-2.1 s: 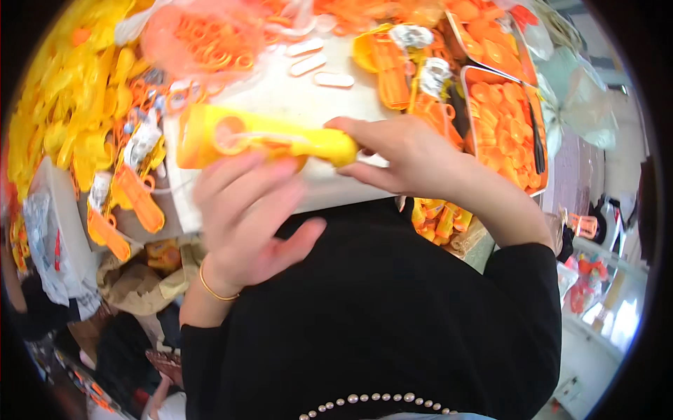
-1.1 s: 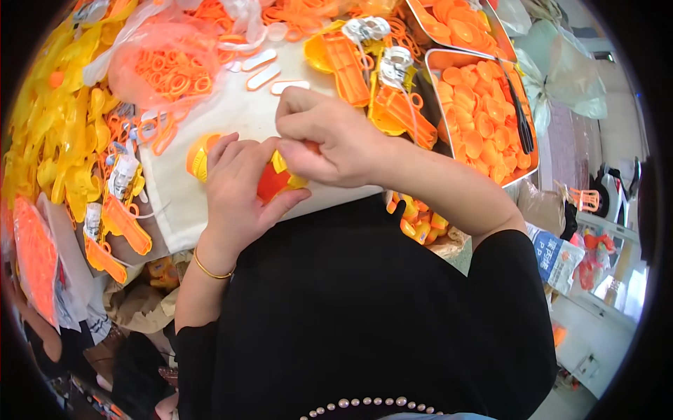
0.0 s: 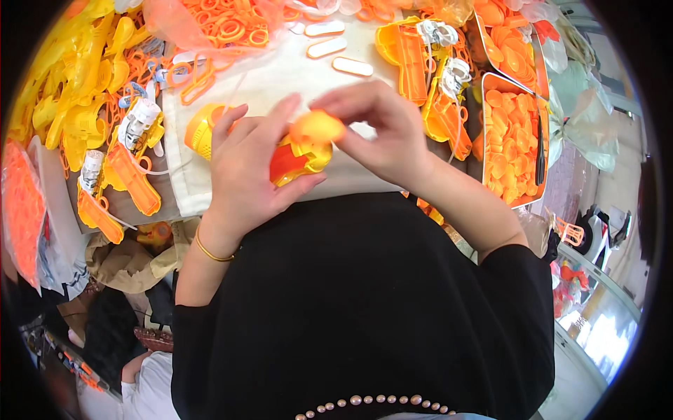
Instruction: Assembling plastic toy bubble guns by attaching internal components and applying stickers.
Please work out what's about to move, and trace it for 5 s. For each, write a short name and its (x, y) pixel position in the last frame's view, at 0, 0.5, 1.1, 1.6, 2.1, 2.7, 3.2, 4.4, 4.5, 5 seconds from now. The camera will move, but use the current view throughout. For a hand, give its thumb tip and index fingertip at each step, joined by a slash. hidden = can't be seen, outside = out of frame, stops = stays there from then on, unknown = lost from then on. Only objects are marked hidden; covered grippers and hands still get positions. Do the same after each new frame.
yellow toy bubble gun: (263, 142) (252, 141) (250, 160) (186, 208) (330, 149) (320, 139) (330, 159) (313, 137) (315, 137) (307, 142)
small orange round cap: (318, 128) (334, 140) (356, 158) (347, 193) (404, 133) (394, 118) hidden (374, 174) (375, 177) (369, 181)
large orange round cap: hidden hidden hidden hidden hidden (495, 55) (347, 159) (349, 121) (354, 121) (358, 128)
left hand: (321, 173)/(308, 114) (329, 162)/(312, 120) (269, 222)/(185, 137) (235, 262)/(221, 132) (316, 200)/(287, 109) (322, 182)/(297, 103) (352, 175)/(344, 105) (293, 166)/(276, 104) (297, 167)/(281, 107) (303, 173)/(271, 99)
right hand: (331, 129)/(332, 102) (284, 72)/(253, 88) (323, 172)/(310, 142) (308, 213)/(285, 140) (478, 47)/(472, 35) (492, 44)/(490, 32) (314, 92)/(302, 53) (410, 6)/(421, 7) outside (294, 103)/(295, 92)

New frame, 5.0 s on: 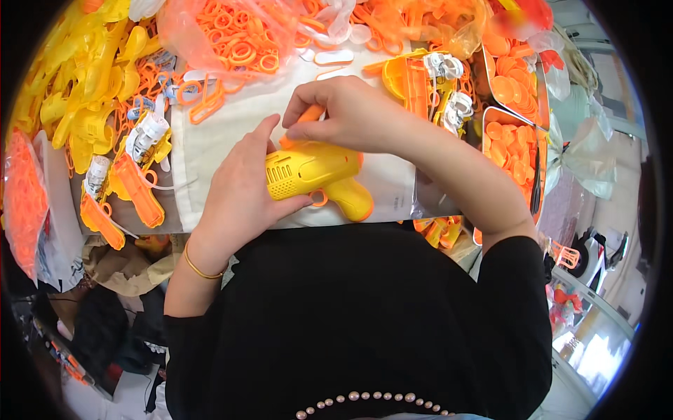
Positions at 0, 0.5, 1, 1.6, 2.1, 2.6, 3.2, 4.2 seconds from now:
yellow toy bubble gun: (311, 173) (306, 182) (295, 186) (295, 186) (298, 178) (301, 174) (304, 173) (313, 173)
small orange round cap: (367, 214) (356, 227) (354, 225) (354, 225) (366, 210) (363, 216) (365, 210) (286, 242)
large orange round cap: (360, 160) (350, 160) (339, 161) hidden hidden hidden (345, 141) (259, 177)
oval logo sticker plate: (358, 98) (358, 98) (343, 94) (317, 187) (303, 166) (312, 175) (309, 172) hidden
left hand: (305, 199)/(279, 126) (293, 205)/(287, 147) (314, 123)/(315, 93) (286, 162)/(291, 160) (302, 198)/(276, 135) (303, 185)/(284, 147) (305, 199)/(286, 146) (308, 94)/(309, 86)
right hand: (301, 133)/(302, 121) (319, 192)/(302, 146) (363, 105)/(361, 99) (306, 167)/(301, 142) (318, 154)/(329, 146) (331, 163)/(345, 159) (319, 166)/(321, 134) (381, 90)/(372, 78)

